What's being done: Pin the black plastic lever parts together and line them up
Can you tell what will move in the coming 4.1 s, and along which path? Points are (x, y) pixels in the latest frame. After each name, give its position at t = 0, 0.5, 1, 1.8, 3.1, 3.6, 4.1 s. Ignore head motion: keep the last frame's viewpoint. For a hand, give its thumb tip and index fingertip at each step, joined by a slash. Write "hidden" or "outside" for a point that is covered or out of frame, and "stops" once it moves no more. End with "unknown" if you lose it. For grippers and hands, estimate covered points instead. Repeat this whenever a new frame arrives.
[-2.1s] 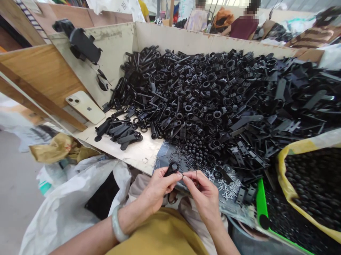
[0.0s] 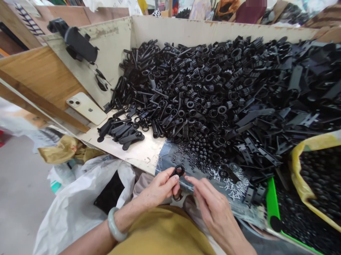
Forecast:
black plastic ring-ended lever clip: (177, 176) (178, 177) (174, 173) (174, 172) (178, 172) (183, 176) (186, 186)
thin metal pick with dark handle: (186, 185) (183, 185) (208, 173) (250, 153) (196, 177) (205, 175) (199, 183)
left hand: (183, 174)/(180, 184) (182, 175)/(181, 182) (185, 171)/(180, 172) (185, 170)/(182, 166) (181, 168)/(186, 163) (181, 175)/(183, 172) (193, 199)/(199, 186)
right hand: (196, 188)/(184, 177) (192, 188)/(179, 179) (188, 187)/(179, 177) (253, 154)/(248, 153) (182, 174)/(182, 170) (185, 175)/(193, 175) (184, 185)/(182, 181)

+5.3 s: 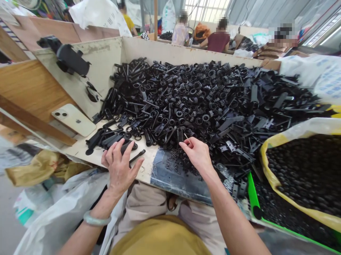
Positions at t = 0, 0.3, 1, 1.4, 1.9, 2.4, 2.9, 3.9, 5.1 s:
thin metal pick with dark handle: (186, 140) (194, 142) (213, 146) (200, 175) (195, 190) (198, 193) (196, 196) (192, 188) (186, 191)
black plastic ring-ended lever clip: (181, 135) (172, 174) (170, 192) (172, 190) (173, 186) (177, 189) (176, 191) (174, 193) (174, 194)
left hand: (141, 156)/(133, 143) (167, 167)/(180, 187) (176, 174)/(181, 179) (176, 171)/(184, 176) (181, 182)/(182, 175) (185, 198)/(188, 184) (185, 193)/(185, 196) (178, 200)/(177, 193) (178, 206)/(181, 201)
right hand: (181, 143)/(183, 147) (179, 173)/(177, 174) (210, 145)/(209, 146) (191, 179)/(191, 186) (187, 186)/(183, 184) (186, 185)/(183, 187) (187, 191)/(181, 192) (179, 186)/(175, 182) (177, 190)/(172, 191)

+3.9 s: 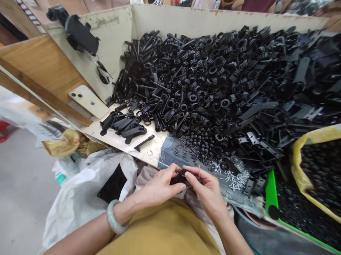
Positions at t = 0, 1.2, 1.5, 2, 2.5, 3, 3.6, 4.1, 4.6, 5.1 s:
thin metal pick with dark handle: (200, 176) (192, 178) (190, 182) (201, 181) (203, 181) (210, 173) (200, 164) (211, 166) (212, 163) (208, 167)
black plastic ring-ended lever clip: (180, 178) (180, 179) (178, 180) (180, 178) (177, 177) (184, 157) (187, 157) (190, 157) (182, 156) (180, 160)
left hand: (184, 185)/(183, 179) (183, 190)/(187, 186) (183, 190)/(189, 187) (189, 187)/(187, 187) (184, 183)/(182, 184) (185, 159)/(184, 162) (182, 159)/(184, 161) (187, 160)/(187, 162) (199, 158)/(190, 162) (196, 162)/(188, 165)
right hand: (185, 173)/(182, 168) (183, 176)/(177, 176) (183, 178)/(179, 174) (190, 175)/(183, 172) (193, 178)/(187, 169) (204, 166)/(199, 169) (199, 163)/(195, 165) (201, 163)/(198, 167) (200, 161)/(195, 163) (196, 165)/(193, 166)

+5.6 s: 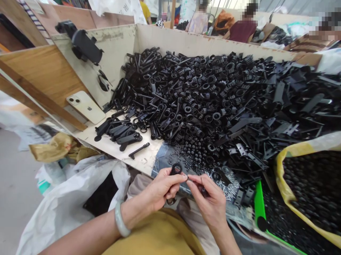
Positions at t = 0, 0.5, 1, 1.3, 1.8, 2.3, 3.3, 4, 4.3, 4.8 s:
thin metal pick with dark handle: (203, 188) (204, 186) (190, 186) (187, 189) (181, 185) (179, 185) (184, 187) (236, 179) (180, 183) (170, 185)
black plastic ring-ended lever clip: (174, 174) (176, 185) (174, 184) (175, 181) (172, 178) (173, 178) (167, 170) (181, 183) (175, 176) (168, 168)
left hand: (189, 176)/(180, 179) (180, 189)/(183, 182) (179, 189)/(180, 183) (177, 185)/(179, 183) (177, 178)/(178, 181) (177, 177)/(178, 178) (176, 169)/(172, 169) (183, 171)/(187, 178) (179, 167)/(181, 168) (172, 161)/(173, 163)
right hand: (190, 181)/(187, 177) (192, 181)/(190, 179) (183, 181)/(181, 179) (182, 183)/(178, 185) (183, 187)/(176, 178) (187, 189)/(176, 180) (194, 195)/(185, 189) (230, 176)/(230, 176) (187, 182)/(180, 180) (178, 186)/(171, 174)

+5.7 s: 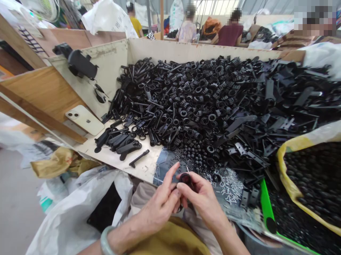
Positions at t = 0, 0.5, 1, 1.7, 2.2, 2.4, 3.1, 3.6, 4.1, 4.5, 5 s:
thin metal pick with dark handle: (190, 178) (182, 137) (197, 156) (218, 173) hidden hidden hidden (198, 184) (189, 186) (190, 189) (189, 191)
black plastic ring-ended lever clip: (183, 186) (135, 149) (135, 152) stops
black plastic lever half: (139, 158) hidden hidden (181, 182) (180, 192) (180, 195) (179, 204) (180, 195) (171, 196) stops
black plastic lever half: hidden hidden hidden (185, 175) (182, 187) (180, 190) (178, 200) (179, 191) (172, 191) stops
left hand: (181, 188)/(178, 166) (136, 160)/(144, 147) (177, 136)/(175, 136) (190, 175)/(191, 166) (186, 181)/(189, 187) (187, 188)/(191, 192) (188, 207)/(192, 208) (180, 199)/(186, 182) (182, 198)/(180, 194) stops
right hand: (178, 182)/(178, 180) (178, 141)/(179, 140) (190, 153)/(190, 158) (209, 170)/(198, 166) (194, 184)/(186, 176) (194, 188)/(184, 179) (194, 204)/(181, 192) (186, 187)/(182, 181) (179, 183)/(174, 180) (179, 185)/(172, 181) (178, 188)/(172, 183)

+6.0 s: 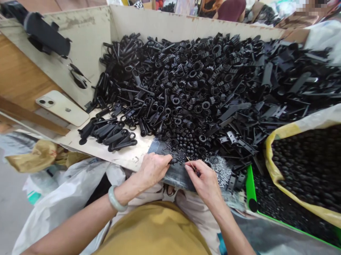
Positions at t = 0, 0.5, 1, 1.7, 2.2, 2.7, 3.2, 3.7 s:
thin metal pick with dark handle: (194, 168) (185, 163) (190, 166) (189, 172) (192, 178) (194, 179) (189, 178) (185, 180)
black plastic lever half: (172, 161) (174, 162) (162, 161) (163, 167) (165, 171) (168, 181) (171, 175) (172, 172)
black plastic lever half: (172, 160) (174, 160) (163, 158) (164, 164) (166, 167) (168, 178) (171, 172) (172, 169)
left hand: (167, 163)/(166, 165) (168, 163)/(169, 165) (176, 160)/(173, 163) (177, 167)/(172, 170) (179, 168)/(168, 171) (176, 187)/(176, 176) (174, 183)/(173, 178) (172, 180)/(174, 176)
right hand: (188, 166)/(185, 167) (183, 162)/(181, 165) (181, 163)/(175, 161) (178, 169)/(176, 165) (182, 173)/(178, 169) (182, 174)/(179, 171) (177, 174)/(176, 172) (177, 175)/(174, 172)

